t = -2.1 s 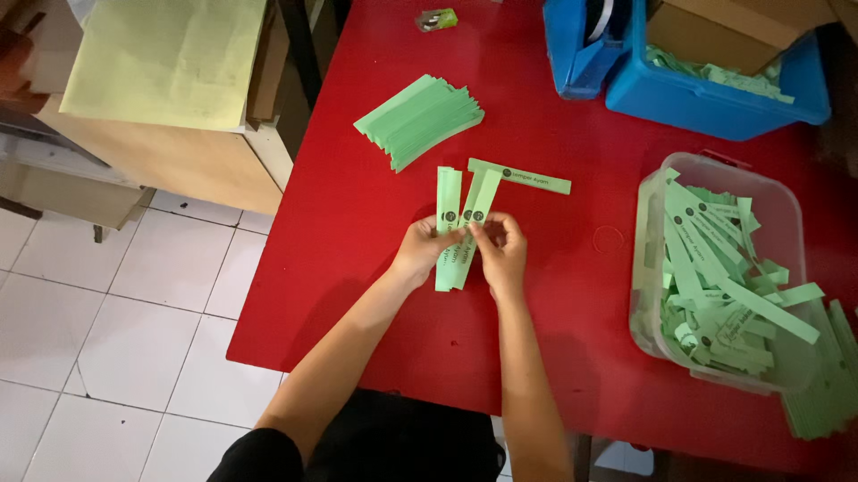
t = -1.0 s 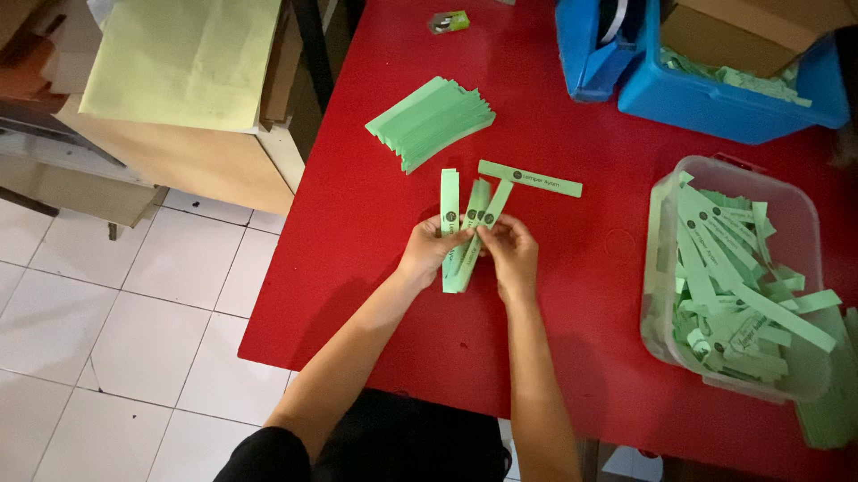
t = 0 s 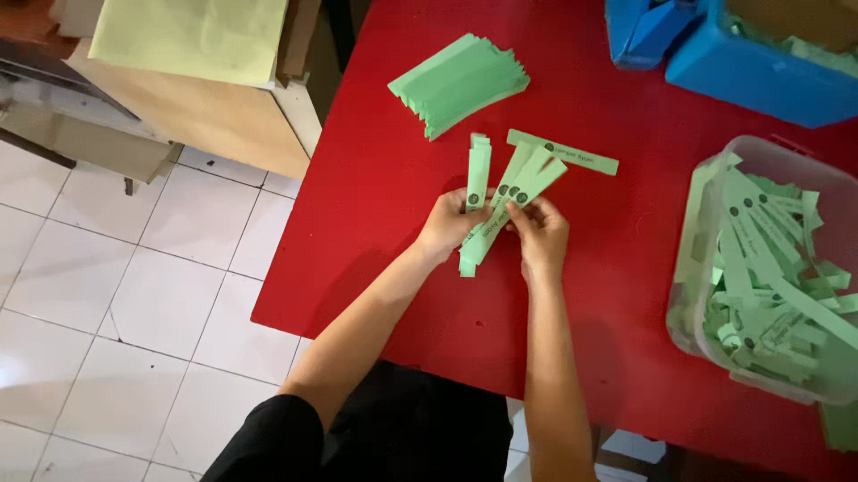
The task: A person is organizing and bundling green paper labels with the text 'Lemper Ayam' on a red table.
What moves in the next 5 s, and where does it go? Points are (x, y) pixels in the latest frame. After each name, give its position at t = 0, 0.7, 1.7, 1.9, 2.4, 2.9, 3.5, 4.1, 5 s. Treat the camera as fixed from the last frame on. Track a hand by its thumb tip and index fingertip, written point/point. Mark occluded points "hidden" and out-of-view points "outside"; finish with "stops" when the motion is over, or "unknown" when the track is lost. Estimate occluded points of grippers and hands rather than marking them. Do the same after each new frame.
small stack of green paper labels: (509, 204) (525, 206) (507, 212) (508, 212) (514, 213) (533, 218) (507, 215) (507, 214) (514, 218)
left hand: (496, 213)/(499, 198) (481, 215)/(497, 199) (495, 209)/(489, 219) (498, 210)/(497, 215) (504, 216)/(505, 208) (477, 213)/(497, 199) (501, 211)/(496, 211) (499, 212)/(501, 213) (490, 209)/(491, 210)
right hand: (507, 208)/(518, 202) (519, 213)/(524, 210) (502, 219)/(512, 211) (500, 218)/(512, 210) (504, 210)/(514, 214) (530, 221)/(535, 210) (499, 222)/(511, 210) stops

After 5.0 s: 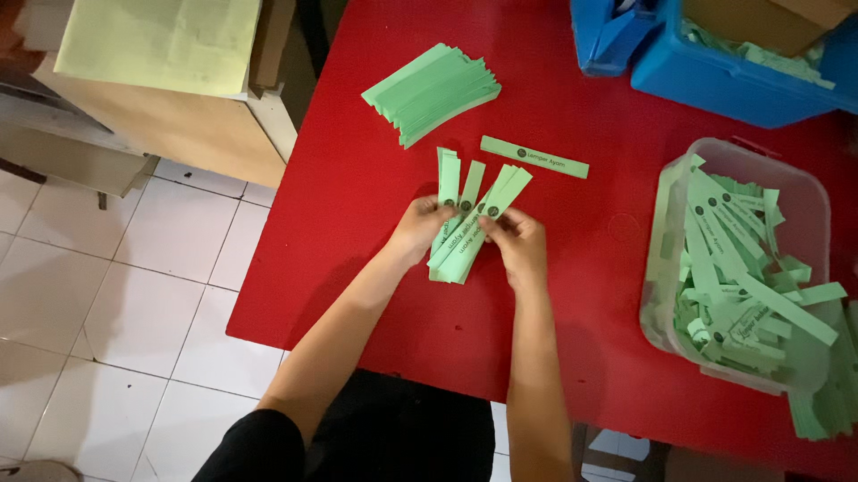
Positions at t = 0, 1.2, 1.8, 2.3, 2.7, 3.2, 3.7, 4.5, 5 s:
bundle of green paper labels: (445, 213) (450, 213) (444, 218) (449, 216) (449, 218) (432, 206) (436, 214) (421, 215) (429, 179)
small stack of green paper labels: (485, 222) (486, 227) (480, 229) (478, 219) (491, 213) (525, 223) (559, 194) (502, 209) (488, 215)
left hand: (462, 214)/(464, 215) (464, 218)/(472, 205) (473, 214)/(471, 215) (475, 220)/(471, 222) (474, 214)/(475, 213) (448, 212)/(430, 216) (451, 217)/(438, 207) (430, 220)/(422, 177) (460, 218)/(480, 186)
right hand: (475, 223)/(483, 218) (481, 226)/(484, 217) (475, 231)/(487, 219) (474, 220)/(485, 214) (488, 214)/(497, 208) (538, 218)/(533, 219) (563, 219)/(559, 217) (504, 226)/(496, 205) (500, 235)/(487, 219)

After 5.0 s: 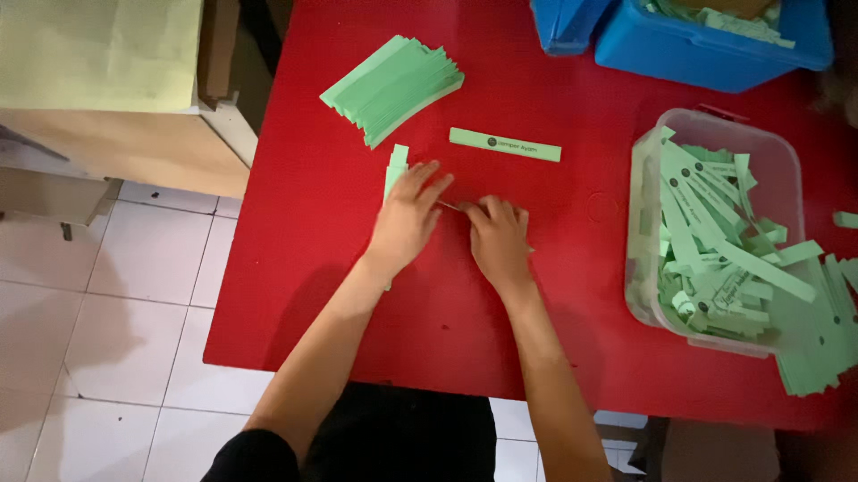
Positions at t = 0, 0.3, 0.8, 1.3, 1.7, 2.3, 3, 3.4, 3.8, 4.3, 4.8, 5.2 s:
small stack of green paper labels: (464, 210) (469, 211) (480, 214) (484, 206) (479, 212) (509, 163) (508, 148) stops
left hand: (436, 216)/(452, 182) (432, 212)/(447, 212) (429, 218)/(444, 214) (432, 218)/(448, 213) (426, 217)/(436, 214) (458, 163)/(457, 146) (466, 144)/(471, 126) (470, 149)/(480, 131) (476, 150)/(480, 134) (467, 151)/(475, 136) (468, 150)/(491, 110) (467, 146)/(480, 131)
right hand: (478, 230)/(464, 214) (496, 230)/(486, 210) (526, 231)/(516, 218) (533, 229)/(526, 217) (530, 227)/(524, 219) (559, 184)/(562, 171) (558, 160)/(556, 142) (536, 164)/(537, 145) (537, 159)/(538, 147) (534, 167)/(541, 155) stops

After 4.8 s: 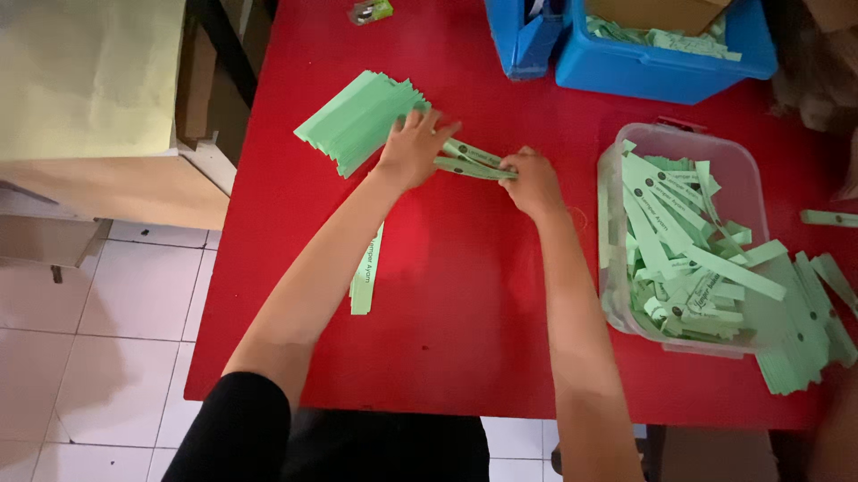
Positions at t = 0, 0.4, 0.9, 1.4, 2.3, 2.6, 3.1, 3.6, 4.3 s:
small stack of green paper labels: (473, 169) (473, 170) (480, 164) (481, 164) (478, 166) (476, 167) (478, 168) (480, 171) (466, 210)
left hand: (435, 174)/(453, 135) (434, 170)/(445, 156) (446, 159)/(461, 143) (446, 170)/(460, 153) (440, 157)/(441, 154) (442, 156)/(442, 152) (443, 172)/(452, 167) (443, 176)/(445, 168) (416, 217)/(426, 205)
right hand: (502, 188)/(501, 174) (501, 191)/(501, 174) (501, 194)/(508, 183) (495, 187)/(503, 165) (498, 183)/(502, 154) (496, 182)/(502, 157) (497, 184)/(503, 151) (507, 185)/(505, 172) (503, 228)/(501, 213)

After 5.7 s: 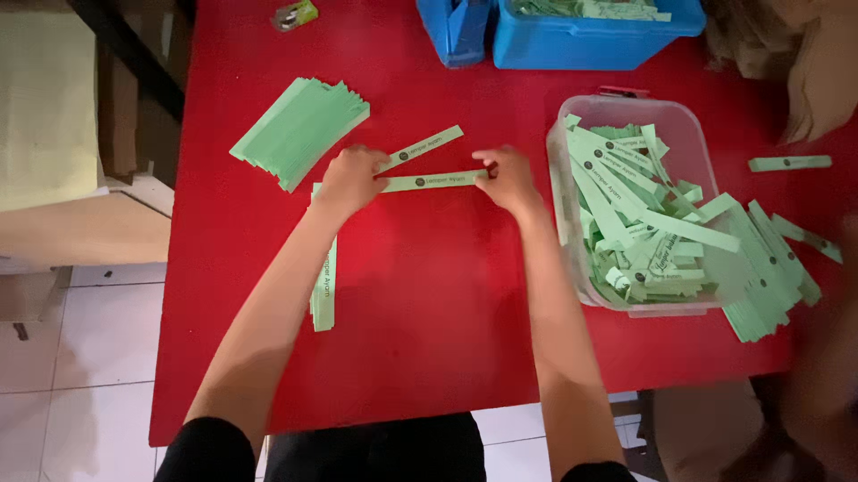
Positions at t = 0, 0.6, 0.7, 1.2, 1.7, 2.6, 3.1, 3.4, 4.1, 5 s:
small stack of green paper labels: (433, 181) (428, 183) (428, 183) (428, 183) (428, 183) (433, 181) (435, 180) (433, 180) (432, 157) (429, 161)
green Lemper Ayam label strip: (418, 149) (412, 146) (410, 149) (415, 151) (432, 180) hidden hidden hidden hidden hidden
left hand: (383, 186)/(389, 170) (363, 168)/(359, 163) (369, 175)/(372, 160) (373, 172)/(370, 162) (391, 189)/(395, 178) (398, 199)/(405, 178) (398, 198)/(405, 183) (398, 199)/(401, 182) (397, 170)/(403, 154) (344, 241)/(340, 229)
right hand: (478, 182)/(471, 160) (441, 142)/(451, 125) (438, 142)/(446, 131) (445, 161)/(451, 133) (480, 181)/(480, 173) (464, 198)/(459, 171) (466, 193)/(461, 174) (467, 193)/(459, 175) (465, 168)/(463, 155) (354, 249)/(353, 228)

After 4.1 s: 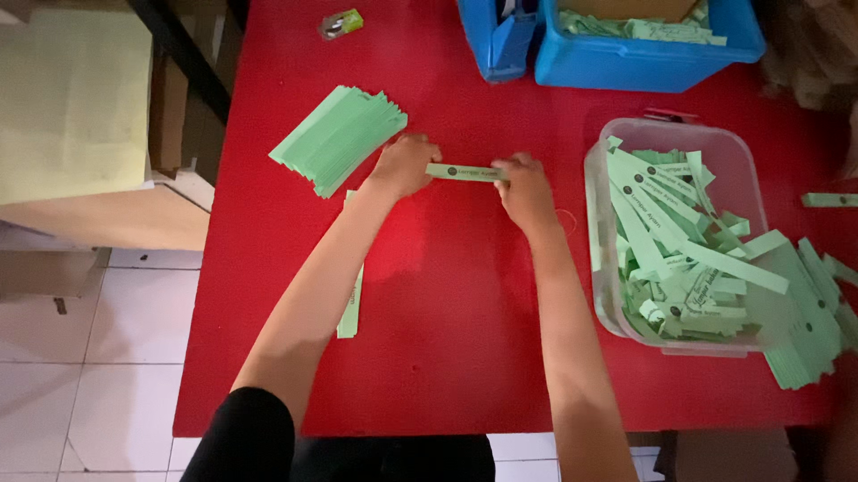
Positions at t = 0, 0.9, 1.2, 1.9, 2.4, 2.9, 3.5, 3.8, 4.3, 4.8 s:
bundle of green paper labels: (353, 292) (344, 286) (348, 284) (329, 280) (329, 283) (360, 301) (363, 316) (360, 313) stops
left hand: (429, 184)/(437, 168) (371, 250)/(368, 238) (367, 239)/(366, 221) (332, 250)/(345, 232) (395, 253)/(402, 247) (407, 274)/(418, 262) (396, 268)/(416, 253) (395, 266)/(415, 250) (395, 266)/(416, 251) (401, 273)/(411, 258)
right hand: (498, 186)/(497, 172) (380, 259)/(380, 239) (386, 251)/(398, 221) (378, 250)/(384, 205) (380, 253)/(418, 195) (422, 260)/(454, 231) outside outside unknown

